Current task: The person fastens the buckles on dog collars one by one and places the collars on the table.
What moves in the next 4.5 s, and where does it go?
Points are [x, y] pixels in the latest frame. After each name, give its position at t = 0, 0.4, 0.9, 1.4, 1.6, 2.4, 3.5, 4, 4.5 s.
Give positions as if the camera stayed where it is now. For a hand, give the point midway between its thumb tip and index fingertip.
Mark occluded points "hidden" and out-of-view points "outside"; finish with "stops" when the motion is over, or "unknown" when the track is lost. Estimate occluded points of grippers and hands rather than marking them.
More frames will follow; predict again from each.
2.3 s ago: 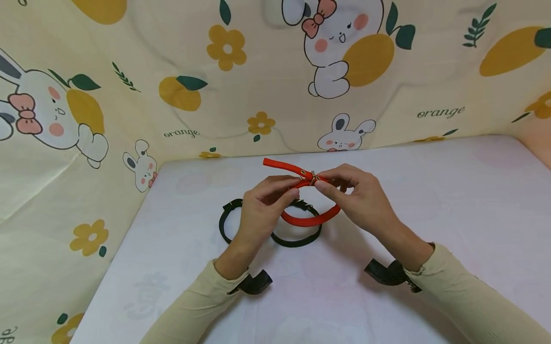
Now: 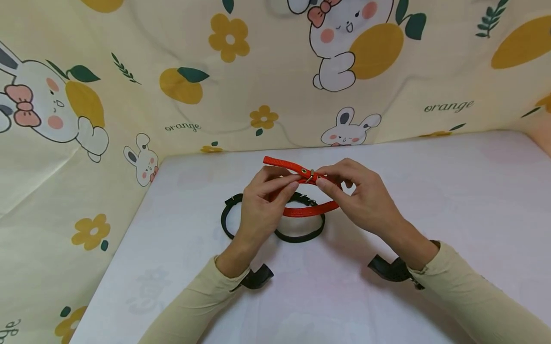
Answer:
left hand: [304, 181] [295, 173] [290, 166] [286, 166] [286, 165] [294, 174] [316, 191] stops
right hand: [320, 180] [323, 179] [323, 178] [326, 179] [327, 179] [322, 182] [322, 180] [323, 184] [323, 191]

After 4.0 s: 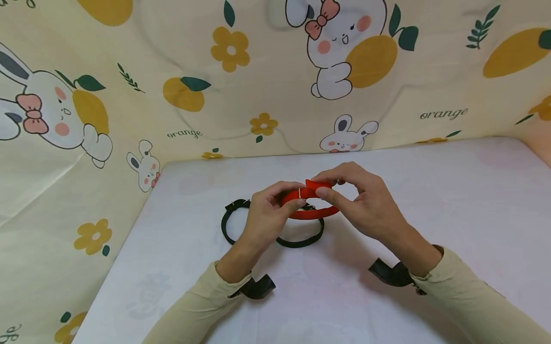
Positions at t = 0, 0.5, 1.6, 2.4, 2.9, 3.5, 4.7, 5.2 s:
red dog collar: [312, 201] [310, 205] [312, 205] [308, 194] [308, 193] [307, 191] [306, 190] [312, 190]
left hand: [311, 195] [312, 195] [309, 190] [289, 177] [288, 176] [286, 174] [286, 176] [291, 189]
right hand: [320, 188] [320, 196] [318, 192] [325, 186] [328, 182] [329, 179] [329, 190] [335, 190]

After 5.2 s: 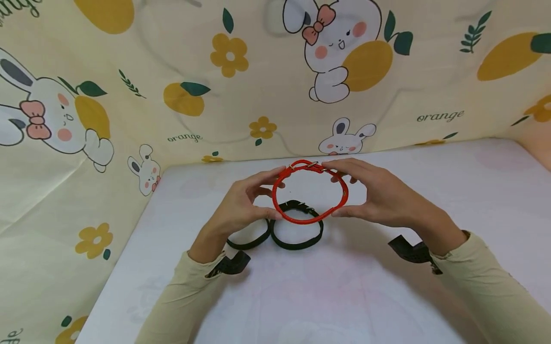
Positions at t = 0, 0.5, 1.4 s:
red dog collar: [310, 192] [333, 199] [357, 217]
left hand: [290, 191] [314, 198] [340, 217]
right hand: [333, 192] [352, 199] [376, 216]

